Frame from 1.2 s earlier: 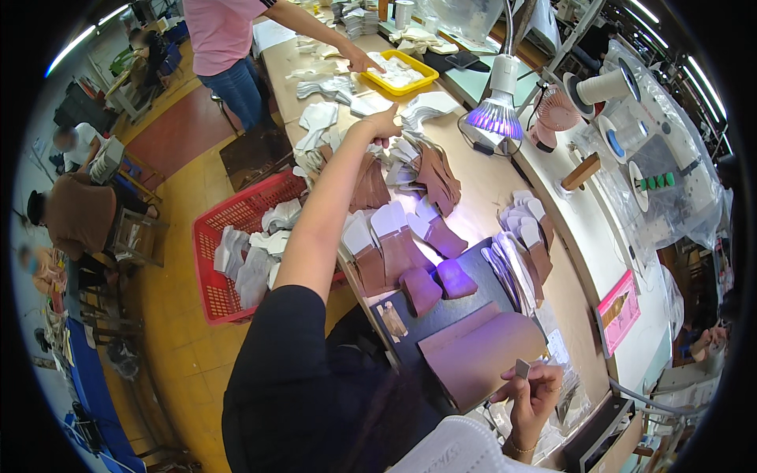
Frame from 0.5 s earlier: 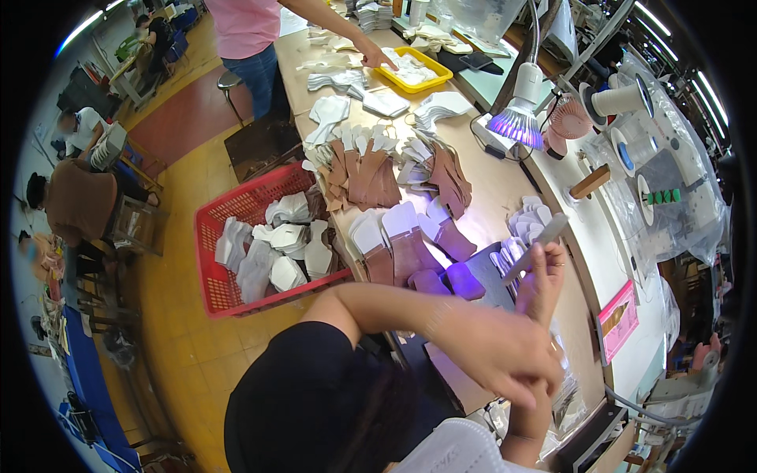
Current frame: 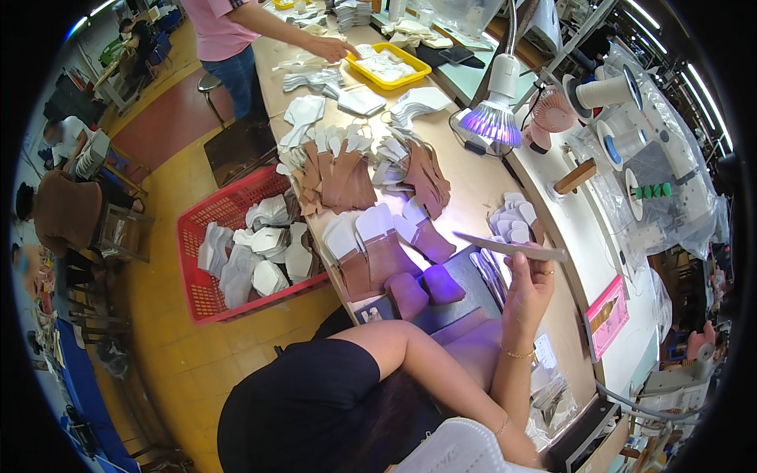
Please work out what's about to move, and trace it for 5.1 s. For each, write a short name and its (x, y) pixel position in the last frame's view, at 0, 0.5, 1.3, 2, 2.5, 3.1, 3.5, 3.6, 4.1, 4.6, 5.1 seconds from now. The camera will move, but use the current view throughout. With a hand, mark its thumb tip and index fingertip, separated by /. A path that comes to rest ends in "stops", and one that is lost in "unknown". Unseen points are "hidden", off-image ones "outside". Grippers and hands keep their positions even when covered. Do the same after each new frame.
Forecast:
flat metal blade tool: (512, 248) (507, 257) (502, 257) (499, 254) (512, 247) (517, 247) (516, 249) (516, 248) (520, 249) (523, 250) (534, 247)
left hand: outside outside/(512, 470) (502, 471)/(513, 467) (518, 460)/(527, 455) (512, 461)/(519, 454) outside/(497, 467) (486, 468)/(505, 462) (483, 470)/(501, 463) (489, 467)/(500, 461) (484, 470)/(502, 463) outside/(506, 466)
right hand: (521, 255)/(528, 244) (511, 260)/(517, 253) (507, 260)/(513, 253) (511, 258)/(515, 250) (529, 249)/(533, 240) (530, 252)/(533, 243) (530, 253)/(533, 245) (529, 254)/(532, 245) (531, 253)/(534, 245) (534, 254)/(538, 245) (547, 253)/(549, 243)

